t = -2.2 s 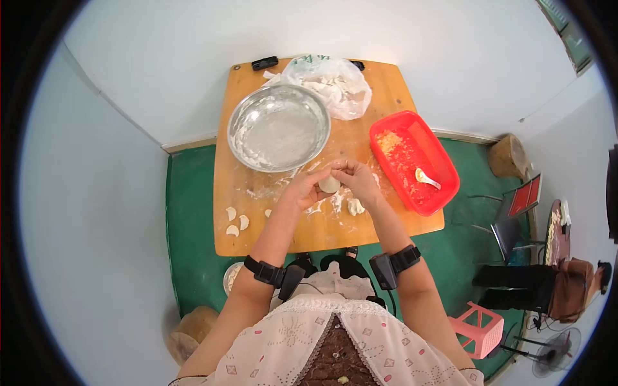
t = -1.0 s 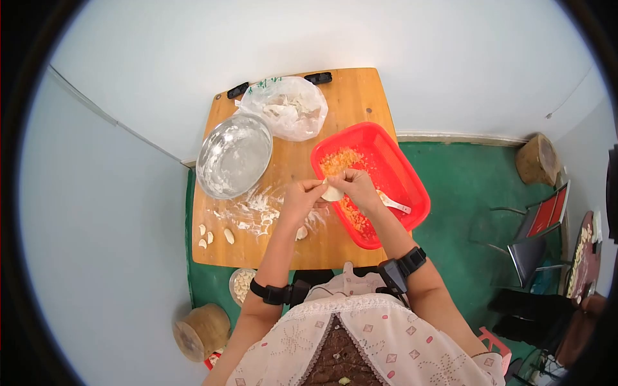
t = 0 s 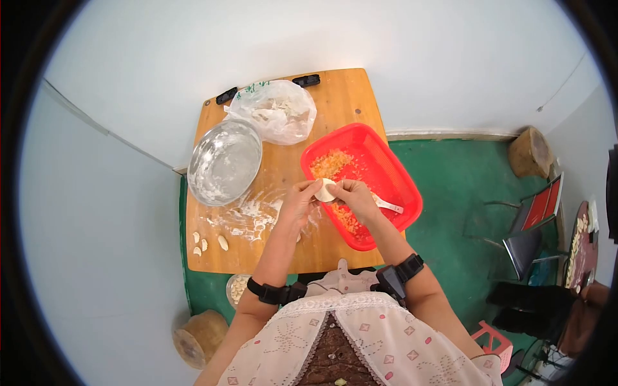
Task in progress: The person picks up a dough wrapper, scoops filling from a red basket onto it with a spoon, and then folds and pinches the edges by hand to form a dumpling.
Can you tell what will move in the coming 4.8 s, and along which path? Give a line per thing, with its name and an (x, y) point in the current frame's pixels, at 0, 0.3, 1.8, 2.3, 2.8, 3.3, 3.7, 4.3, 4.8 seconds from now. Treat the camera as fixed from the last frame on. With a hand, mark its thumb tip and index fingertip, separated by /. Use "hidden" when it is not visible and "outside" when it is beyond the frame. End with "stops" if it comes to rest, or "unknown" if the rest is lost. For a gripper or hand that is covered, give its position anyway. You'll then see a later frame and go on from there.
white dough wrapper: (325, 190) (328, 184) (319, 194) (318, 191) (318, 192) (319, 192) (319, 192) (317, 145) (322, 173)
white soup spoon: (384, 204) (384, 204) (376, 201) (347, 185) (346, 191) (342, 195) (352, 197) (342, 210) (342, 210)
left hand: (319, 182)/(323, 182) (317, 177)/(322, 178) (313, 189)/(319, 188) (314, 185)/(319, 184) (314, 185)/(320, 186) (314, 185)/(319, 184) (314, 184)/(320, 184) (313, 138)/(316, 137) (322, 168)/(325, 167)
right hand: (331, 185)/(329, 192) (325, 191)/(326, 194) (390, 210)/(392, 202) (355, 191)/(361, 192) (353, 196)/(353, 191) (349, 200)/(349, 196) (362, 196)/(363, 196) (282, 227)/(281, 215) (271, 272)/(266, 260)

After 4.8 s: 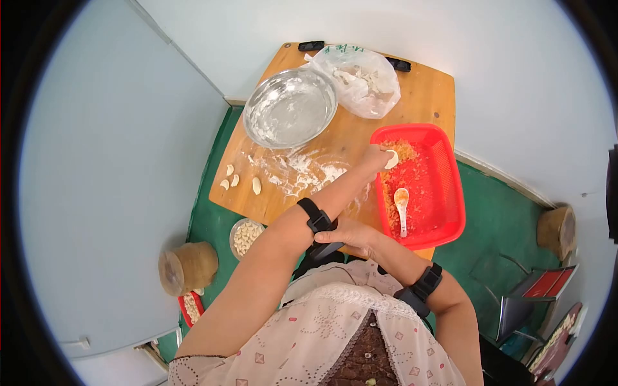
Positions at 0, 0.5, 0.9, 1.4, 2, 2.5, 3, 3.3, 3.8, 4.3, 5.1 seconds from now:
white dough wrapper: (390, 159) (379, 151) (381, 152) (414, 195) (420, 213) (413, 211) (394, 201) (377, 155) (394, 185) (370, 124) (377, 166)
left hand: (393, 154)/(395, 154) (381, 145)/(383, 145) (383, 148)/(384, 151) (402, 187)/(399, 187) (379, 213)/(377, 210) (382, 204)/(381, 200) (388, 178)/(387, 178) (377, 144)/(380, 146) (399, 198)/(394, 199) (366, 116)/(371, 118) (375, 156)/(379, 156)
right hand: (316, 239)/(309, 223) (305, 234)/(307, 217) (330, 229)/(333, 205) (310, 233)/(304, 213) (324, 244)/(321, 229) (314, 235)/(334, 223) (311, 254)/(321, 232) (319, 238)/(319, 218) (325, 231)/(329, 213) (381, 204)/(372, 209) (326, 228)/(321, 232)

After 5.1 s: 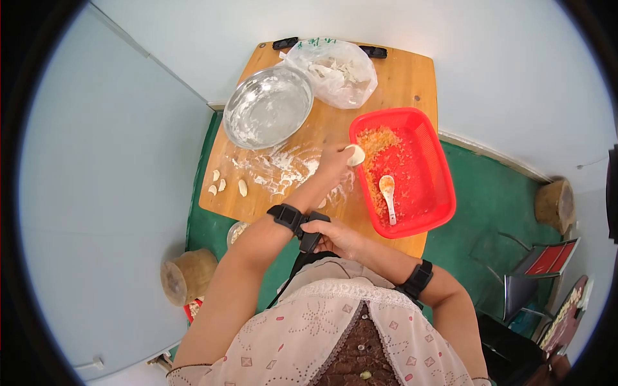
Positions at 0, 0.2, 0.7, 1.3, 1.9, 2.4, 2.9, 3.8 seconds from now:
white dough wrapper: (355, 155) (333, 145) (356, 156) (406, 147) (416, 131) (435, 151) (453, 172) (420, 173)
left hand: (352, 146)/(357, 145) (334, 143)/(333, 140) (352, 146)/(359, 148) (388, 165)/(388, 170) (442, 231)/(436, 233) (439, 239)/(435, 242) (440, 248)/(437, 248) (396, 209)/(394, 210)
right hand: (305, 223)/(302, 227) (305, 222)/(303, 228) (400, 152)/(388, 160) (409, 141)/(404, 142) (418, 126)/(415, 130) (410, 168)/(412, 169) (460, 168)/(455, 168) (423, 166)/(418, 170)

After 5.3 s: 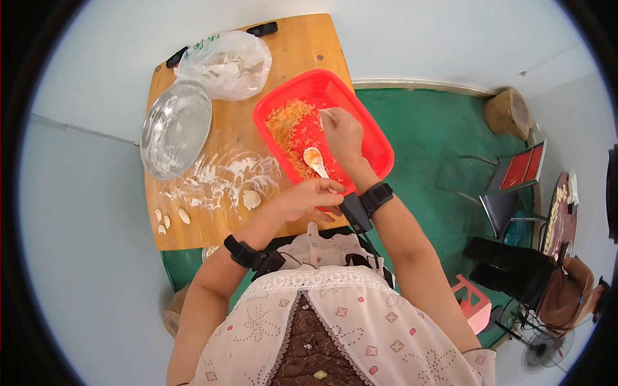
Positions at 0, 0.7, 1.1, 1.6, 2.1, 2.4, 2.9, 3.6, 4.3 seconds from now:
white dough wrapper: (324, 120) (323, 132) (325, 146) (303, 167) (275, 149) (280, 154) (272, 144) stops
white soup spoon: (318, 165) (318, 165) (318, 165) (318, 165) (318, 165) (318, 165) (309, 166) (300, 148) (311, 157)
left hand: (341, 196)/(344, 192) (338, 203)/(340, 194) (272, 133)/(277, 134) (301, 153)/(306, 153) (267, 144)/(275, 144) (274, 149)/(279, 148) (267, 140)/(273, 138) (270, 143)/(274, 140) (269, 138)/(274, 138)
right hand: (324, 115)/(327, 116) (322, 128)/(326, 130) (322, 141)/(324, 144) (304, 155)/(303, 159) (334, 154)/(335, 156) (329, 173)/(334, 169) (321, 182)/(330, 173) (317, 155)/(319, 153) (328, 152)/(326, 157)

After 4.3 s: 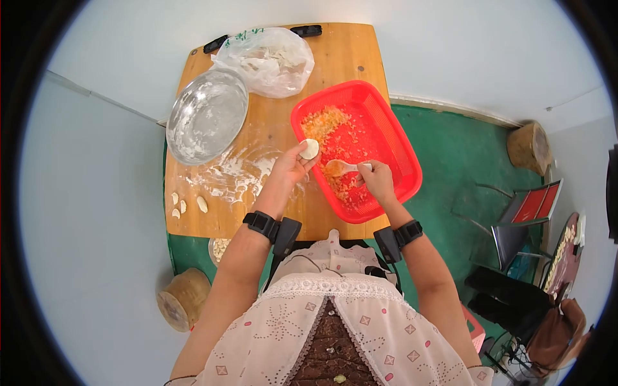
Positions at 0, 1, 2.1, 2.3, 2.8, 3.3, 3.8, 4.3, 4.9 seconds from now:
white dough wrapper: (309, 149) (334, 151) (334, 149) (333, 149) (334, 157) (337, 164) (338, 164) stops
white soup spoon: (347, 168) (354, 149) (363, 147) (369, 146) (360, 171) (355, 182) stops
left hand: (305, 142)/(309, 142) (328, 143)/(334, 141) (331, 145)/(334, 140) (329, 147)/(332, 141) (328, 152)/(334, 147) (332, 158)/(338, 154) (332, 156)/(340, 155) (338, 161)/(343, 157) (338, 166)/(345, 162)
right hand: (362, 165)/(359, 170) (368, 158)/(366, 153) (384, 154)/(378, 150) (394, 154)/(386, 151) (372, 182)/(374, 183) (352, 178)/(354, 168) (347, 178)/(348, 170) stops

